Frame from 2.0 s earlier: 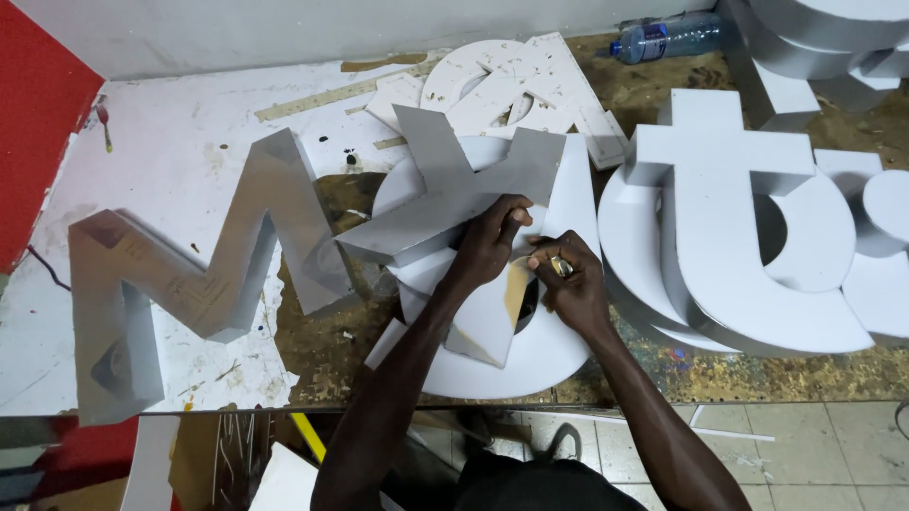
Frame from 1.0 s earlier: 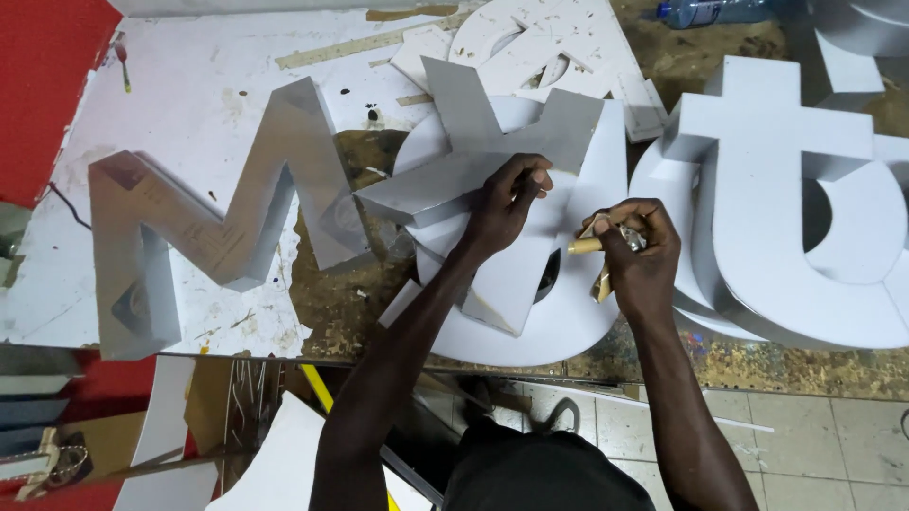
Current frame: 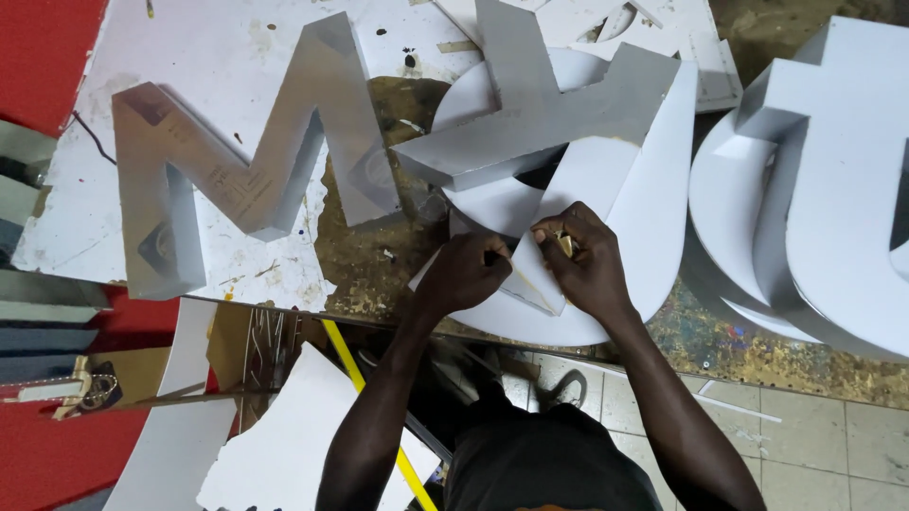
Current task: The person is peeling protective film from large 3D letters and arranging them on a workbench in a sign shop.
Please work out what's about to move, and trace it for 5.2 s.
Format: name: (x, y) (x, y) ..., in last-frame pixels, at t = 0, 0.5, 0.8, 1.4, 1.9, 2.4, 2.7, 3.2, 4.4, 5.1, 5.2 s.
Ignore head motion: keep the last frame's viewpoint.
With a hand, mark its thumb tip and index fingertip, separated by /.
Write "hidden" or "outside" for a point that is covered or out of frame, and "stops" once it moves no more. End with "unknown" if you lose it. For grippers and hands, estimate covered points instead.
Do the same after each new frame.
large 3D letter K: (565, 131) (568, 131) (572, 130) (567, 133) (570, 137) (573, 137) (571, 137) (578, 142) stops
crumpled wad of tan film scraps: (565, 244) (549, 265) (540, 273) (556, 277) (580, 272) (579, 263) (573, 260) (566, 287) (603, 297) (612, 297) (612, 296)
left hand: (505, 265)/(506, 264) (506, 275)/(508, 276) (508, 277)/(510, 280) (509, 269)/(518, 266) (509, 273)/(520, 270) (516, 281)/(525, 280) (513, 277)/(519, 273) (506, 299)/(521, 288) (543, 295)/(550, 300) (556, 313)/(556, 316) (556, 311)/(557, 315)
right hand: (534, 235)/(529, 231) (528, 273)/(513, 258) (519, 284)/(514, 277) (523, 297)/(525, 295) (545, 283)/(541, 282) (545, 260)/(547, 265) (542, 259)/(546, 262) (547, 300)/(537, 287) (568, 308)/(566, 305) (577, 312)/(575, 309) (577, 311)/(575, 307)

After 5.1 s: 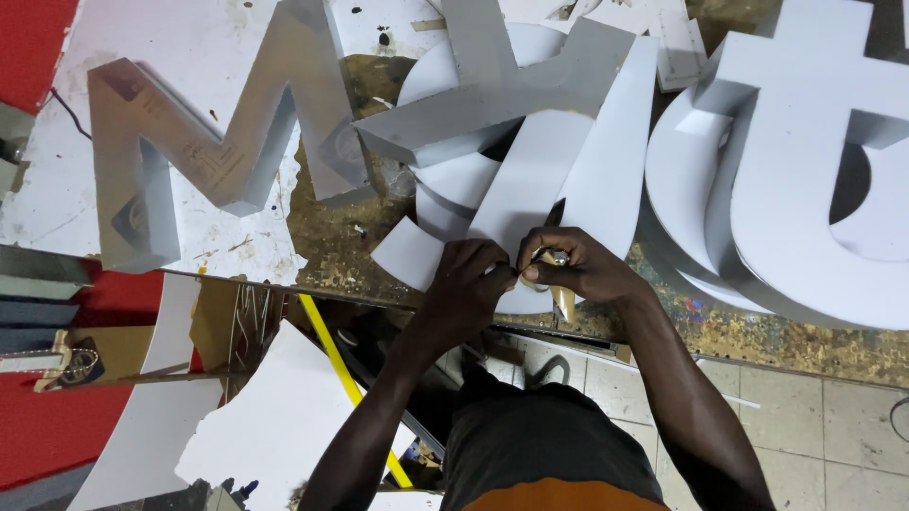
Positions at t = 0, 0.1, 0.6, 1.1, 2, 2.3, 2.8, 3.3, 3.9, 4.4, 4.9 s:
large 3D letter K: (523, 106) (523, 107) (526, 109) (539, 108) (499, 102) (502, 107) (511, 99) stops
crumpled wad of tan film scraps: (555, 261) (555, 260) (557, 257) (582, 260) (587, 110) hidden hidden hidden hidden hidden (629, 142)
left hand: (507, 279)/(508, 283) (506, 278)/(508, 282) (500, 280)/(499, 283) (529, 276)/(523, 269) (574, 108)/(586, 105) (569, 112)/(586, 104) (572, 109)/(587, 100) (570, 105)/(587, 93) (569, 101)/(587, 90) (579, 112)/(583, 84) (580, 99)/(582, 101)
right hand: (522, 276)/(520, 274) (521, 275)/(520, 271) (525, 264)/(521, 260) (557, 243)/(565, 250) (595, 129)/(589, 111) (601, 123)/(595, 124) (604, 110)/(594, 108) (612, 109)/(590, 108) (609, 115)/(580, 102) (602, 116)/(580, 75) (622, 101)/(620, 76)

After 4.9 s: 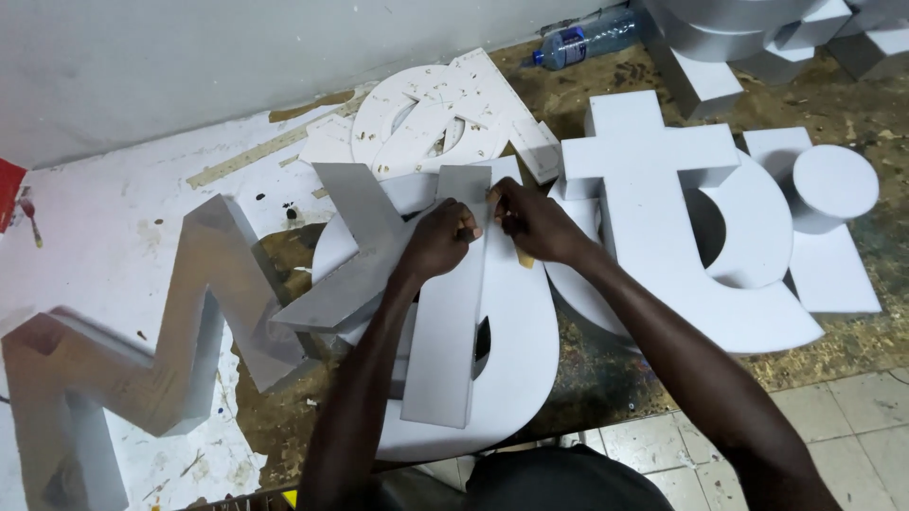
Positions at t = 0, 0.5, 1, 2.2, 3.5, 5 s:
large 3D letter K: (409, 248) (405, 250) (403, 248) (402, 250) (416, 255) (414, 267)
crumpled wad of tan film scraps: (523, 253) hidden hidden (493, 266) (433, 268) (416, 250)
left hand: (468, 231)/(470, 232) (466, 221)/(467, 225) (476, 225)/(471, 216) (466, 205)/(459, 220) (363, 192)/(375, 191) (401, 230)/(392, 238)
right hand: (503, 222)/(493, 204) (495, 251)/(480, 236) (499, 250)/(485, 240) (478, 236)/(476, 230) (426, 218)/(426, 222) (414, 206)/(412, 211)

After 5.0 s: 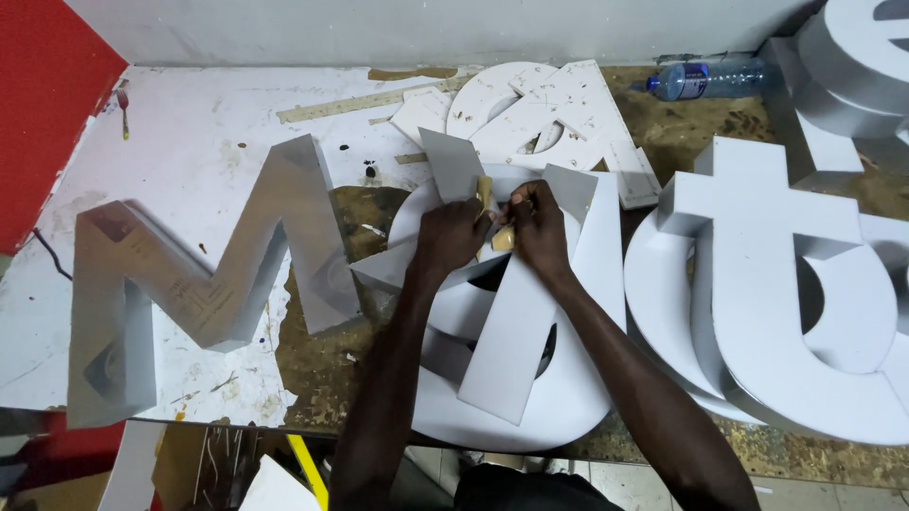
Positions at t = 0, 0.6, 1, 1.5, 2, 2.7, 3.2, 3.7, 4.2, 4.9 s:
large 3D letter K: (497, 253) (491, 231) (483, 233) (481, 233) (483, 233) (481, 237) (485, 235) (490, 244) stops
crumpled wad of tan film scraps: (504, 236) (496, 238) (492, 241) (491, 246) (491, 249) (490, 253) (483, 258) (474, 266) (535, 291) (522, 267)
sheet of tan protective film: (483, 196) (464, 206) (449, 211) (435, 209) (392, 209) (307, 224) (236, 247) (391, 224) (520, 247) (522, 265)
left hand: (491, 213)/(477, 218) (473, 197)/(461, 222) (456, 185)/(449, 211) (437, 179)/(435, 200) (363, 190)/(375, 187) (250, 214)/(277, 194) (160, 250)/(186, 222) (348, 224)/(359, 219) (528, 294)/(526, 277) (505, 276)/(527, 256)
right hand: (517, 193)/(512, 197) (507, 197)/(503, 200) (504, 199)/(500, 204) (499, 205)/(496, 209) (497, 207)/(495, 209) (498, 212)/(495, 208) (502, 235)/(494, 209) (467, 219)/(463, 221) (535, 243)/(532, 245) (545, 236)/(533, 250)

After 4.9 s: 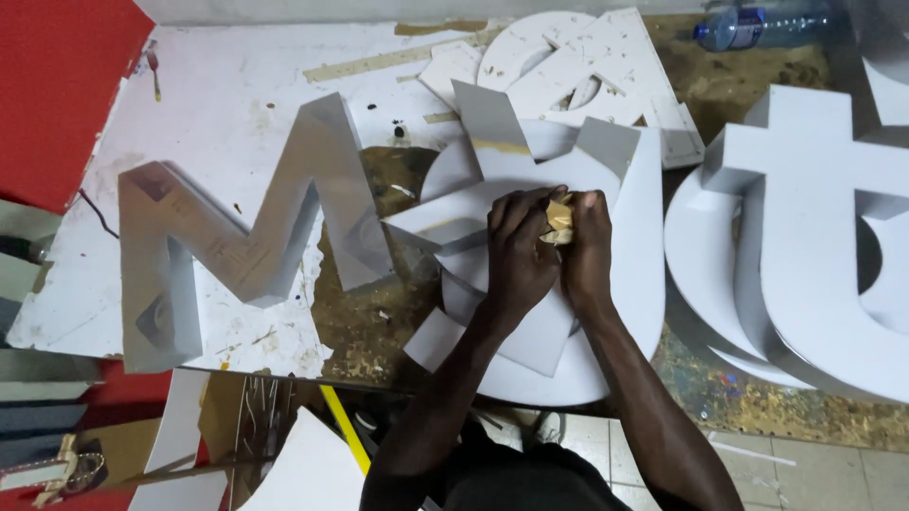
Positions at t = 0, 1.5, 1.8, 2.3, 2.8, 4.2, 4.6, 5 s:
crumpled wad of tan film scraps: (558, 220) (541, 194) (541, 191) (537, 197) (539, 196) stops
left hand: (541, 228)/(565, 207) (490, 228)/(488, 225) (485, 223)/(491, 220) (488, 227)/(486, 231) (486, 223)/(491, 220) (481, 220)/(493, 227) (478, 224)/(489, 228) (484, 214)/(482, 219)
right hand: (584, 187)/(570, 203) (510, 188)/(530, 202) (509, 186)/(529, 200) (508, 189)/(528, 203) (508, 188)/(528, 201) stops

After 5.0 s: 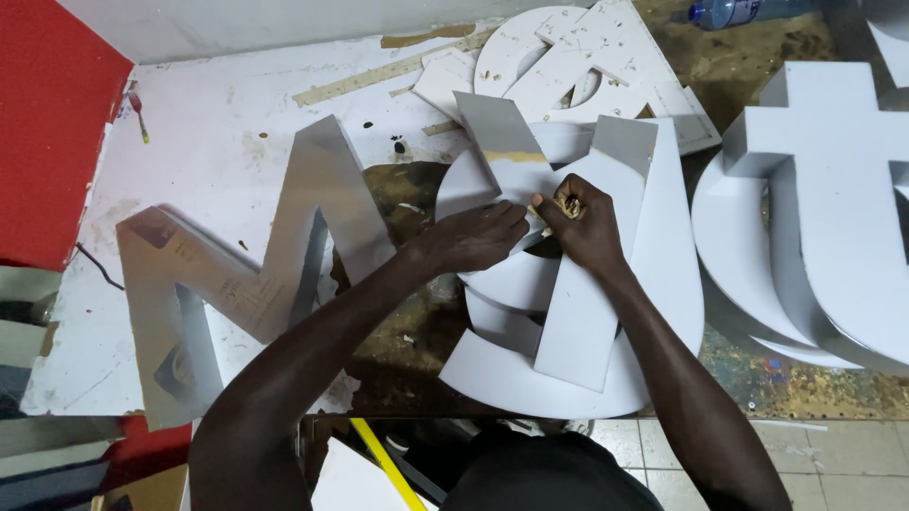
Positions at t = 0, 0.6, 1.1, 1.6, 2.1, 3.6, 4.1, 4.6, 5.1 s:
crumpled wad of tan film scraps: (570, 206) (574, 204) (572, 205) (558, 213) hidden (499, 247) (516, 215) (500, 241) (496, 244)
left hand: (508, 231)/(505, 236) (512, 232)/(502, 243) (511, 238)/(499, 235) (480, 253)/(486, 240) (472, 237)/(470, 235) (461, 241)/(468, 245) (469, 265)/(463, 251) (477, 263)/(479, 263) (470, 266)/(480, 260)
right hand: (536, 197)/(558, 212) (540, 192)/(561, 209) (540, 195)/(558, 204) (528, 211)/(530, 195) (477, 258)/(484, 236) (474, 262)/(473, 248) (490, 223)/(505, 230) (494, 247)/(479, 237) (491, 256)/(482, 251)

